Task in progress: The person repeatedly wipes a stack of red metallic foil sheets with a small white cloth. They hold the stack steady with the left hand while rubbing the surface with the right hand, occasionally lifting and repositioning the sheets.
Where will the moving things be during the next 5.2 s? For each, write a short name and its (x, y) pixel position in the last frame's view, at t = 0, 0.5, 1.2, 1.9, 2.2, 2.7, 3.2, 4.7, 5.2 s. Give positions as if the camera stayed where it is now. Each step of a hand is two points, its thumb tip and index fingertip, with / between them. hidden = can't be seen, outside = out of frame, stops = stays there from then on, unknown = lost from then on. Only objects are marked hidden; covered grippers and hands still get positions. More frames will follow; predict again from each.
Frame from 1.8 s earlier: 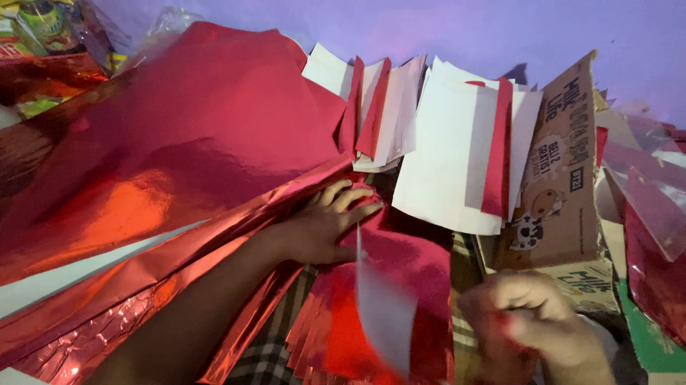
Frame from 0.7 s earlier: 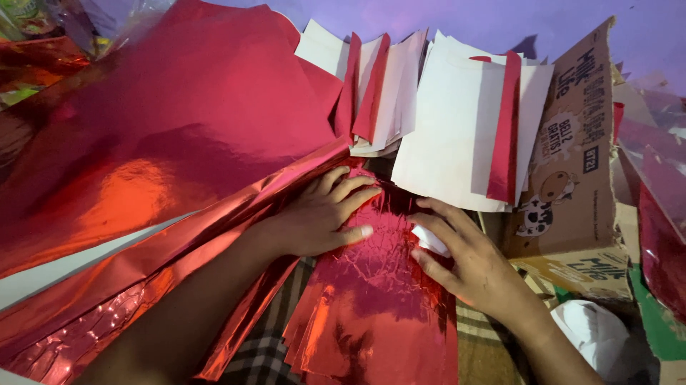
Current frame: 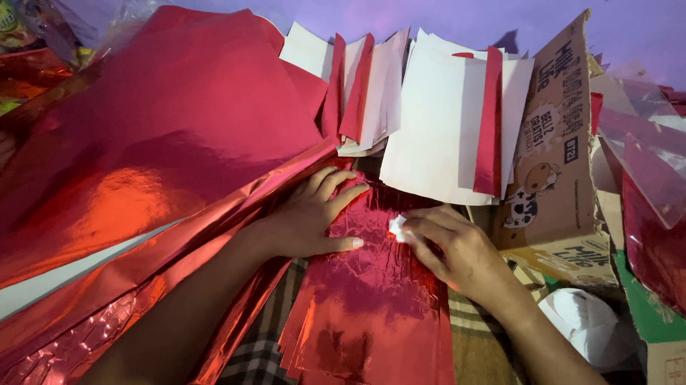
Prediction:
small white cloth: (399, 227) (369, 248) (393, 205) (352, 235) (394, 239) (361, 290) (339, 299) (415, 217) (366, 382)
left hand: (362, 246)/(366, 190) (361, 247)/(366, 187) (359, 262)/(366, 187) (356, 268)/(367, 190) (363, 261)/(366, 193) (355, 256)/(367, 189) (357, 257)/(365, 187) (359, 261)/(365, 194) (353, 259)/(368, 191)
right hand: (404, 240)/(400, 229) (379, 258)/(369, 249) (383, 254)/(384, 200) (354, 288)/(339, 238) (402, 256)/(394, 240) (365, 299)/(351, 284) (349, 323)/(334, 304) (424, 244)/(422, 226) outside

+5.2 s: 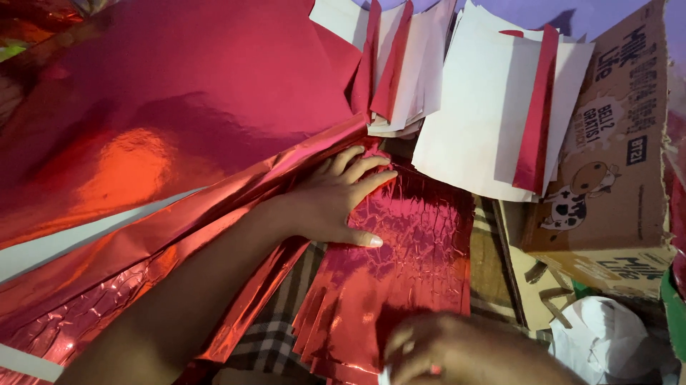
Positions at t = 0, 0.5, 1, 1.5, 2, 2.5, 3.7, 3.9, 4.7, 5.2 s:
small white cloth: (386, 376) (371, 296) (373, 274) (393, 202) (367, 223) (392, 250) (435, 232) (455, 227) (472, 212) (588, 247)
red foil sheet with white back: (486, 107) (486, 107) (486, 107) (486, 107) (486, 107) (486, 107) (486, 107) (486, 107) (490, 104) (487, 260)
left hand: (376, 246)/(396, 175) (373, 246)/(396, 176) (372, 253)/(396, 176) (373, 257)/(395, 177) (374, 259)/(396, 179) (373, 258)/(397, 177) (375, 208)/(397, 181) stops
right hand: outside (391, 309)/(366, 304) (384, 297)/(366, 276) (398, 250)/(392, 197) (380, 264)/(365, 218) (406, 268)/(394, 258) (434, 242)/(427, 221) (449, 236)/(444, 219) (488, 195)/(464, 185) (558, 227)/(533, 208)

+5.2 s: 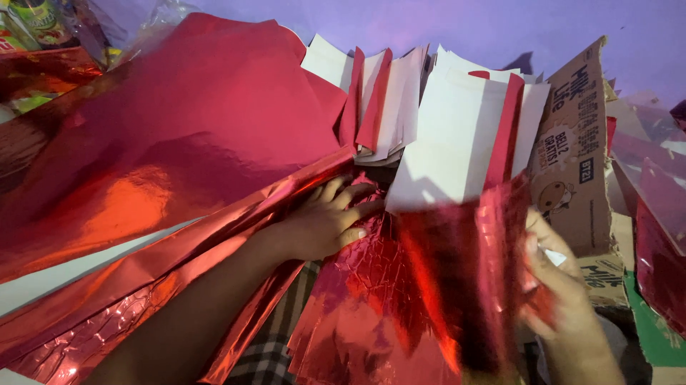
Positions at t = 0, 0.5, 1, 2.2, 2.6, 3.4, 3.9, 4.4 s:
small white cloth: (554, 258) (449, 247) (440, 246) (428, 241) (392, 246) (377, 227) (373, 222) (376, 246)
red foil sheet with white back: (466, 273) (390, 309) (371, 303) (378, 295) stops
left hand: (364, 231)/(385, 202) (370, 224)/(384, 209) (370, 217)/(378, 212) (377, 261)/(382, 206) (378, 260)/(385, 205) (367, 274)/(379, 204) stops
right hand: (525, 240)/(505, 225) (423, 245)/(418, 238) (421, 242)/(413, 216) (430, 248)/(424, 228) (407, 253)/(388, 251) (369, 279)/(359, 231) (371, 271)/(363, 221) (389, 284)/(373, 247)

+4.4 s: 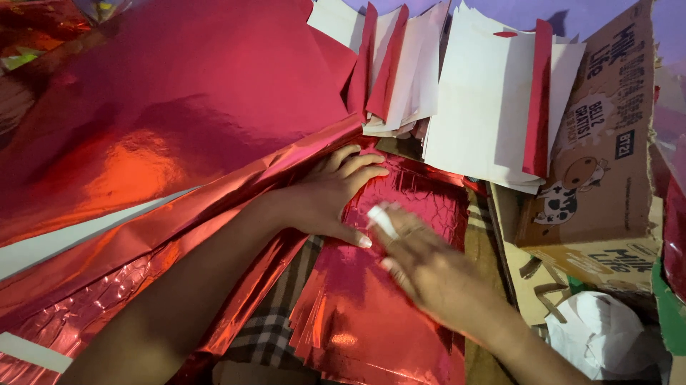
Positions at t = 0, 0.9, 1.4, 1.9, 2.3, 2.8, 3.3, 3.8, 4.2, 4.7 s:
small white cloth: (382, 220) (377, 283) (333, 339) (408, 335) (443, 214) (378, 324) (407, 222) (417, 221) (416, 198) (399, 207)
left hand: (367, 249)/(388, 174) (371, 237)/(386, 173) (369, 239)/(387, 175) (369, 237)/(401, 199) (370, 237)/(400, 199) (376, 234)/(403, 197) (374, 233)/(400, 187) (374, 234)/(400, 188) (370, 238)/(387, 171) (373, 239)/(381, 164)
right hand: (394, 260)/(379, 221) (391, 293)/(367, 281) (342, 364)/(313, 346) (438, 375)/(400, 336) (457, 229)/(439, 208) (385, 350)/(365, 345) (403, 261)/(393, 222) (426, 249)/(405, 224) (443, 235)/(410, 199) (393, 257)/(389, 200)

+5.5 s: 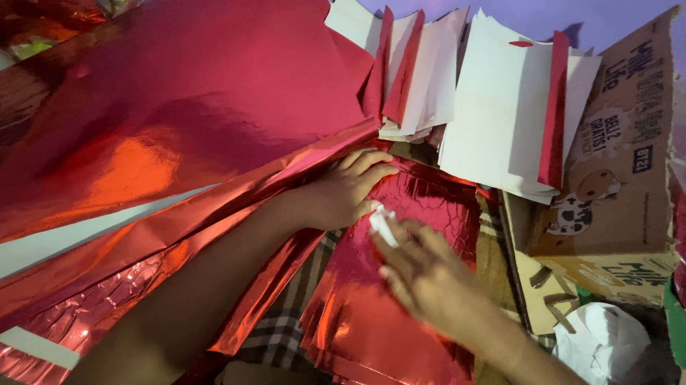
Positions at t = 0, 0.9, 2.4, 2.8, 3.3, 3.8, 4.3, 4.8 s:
small white cloth: (382, 226) (369, 275) (340, 350) (434, 284) (449, 227) hidden hidden hidden
red foil sheet with white back: (505, 107) (505, 107) (505, 107) (505, 107) (505, 107) (505, 107) (503, 115) (508, 129)
left hand: (378, 205)/(397, 170) (386, 233)/(416, 178) (395, 242)/(417, 205) (405, 243)/(414, 205) (404, 241)/(414, 204) (400, 242)/(414, 203) (400, 243)/(413, 203) (395, 244)/(414, 204)
right hand: (380, 270)/(376, 233) (383, 288)/(371, 277) (349, 352)/(347, 352) (457, 296)/(425, 274) (453, 245)/(448, 232) (452, 229)/(446, 215) (469, 183)/(473, 179) (545, 179)/(523, 173)

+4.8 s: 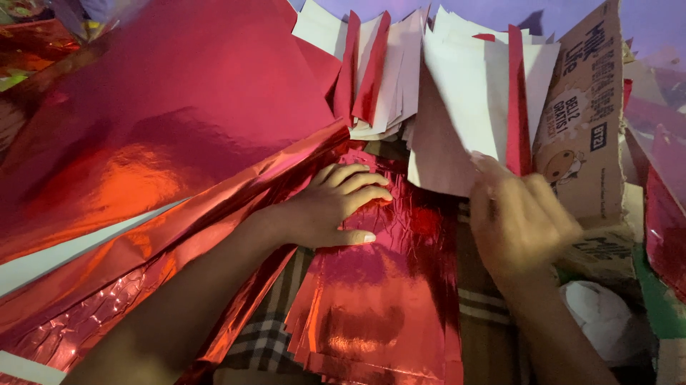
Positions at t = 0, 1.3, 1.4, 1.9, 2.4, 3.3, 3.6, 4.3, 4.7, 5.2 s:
small white cloth: hidden hidden hidden (425, 203) (413, 221) (395, 207) (371, 195) (383, 184) (369, 217) (383, 240)
red foil sheet with white back: (463, 118) (373, 281) (373, 276) stops
left hand: (372, 239)/(389, 199) (363, 222)/(390, 172) (361, 220)/(393, 184) (377, 232)/(373, 192) (377, 228)/(377, 187) (370, 222)/(381, 182) (370, 231)/(378, 163) (365, 220)/(381, 170) (349, 194)/(375, 183) (374, 227)/(387, 189)
right hand: (501, 163)/(480, 159) (414, 229)/(410, 189) (410, 212)/(410, 181) (430, 214)/(417, 184) (414, 226)/(411, 215) (410, 224)/(394, 211) (361, 260)/(359, 198) (370, 243)/(372, 185) (368, 250)/(370, 233) (386, 256)/(380, 243)

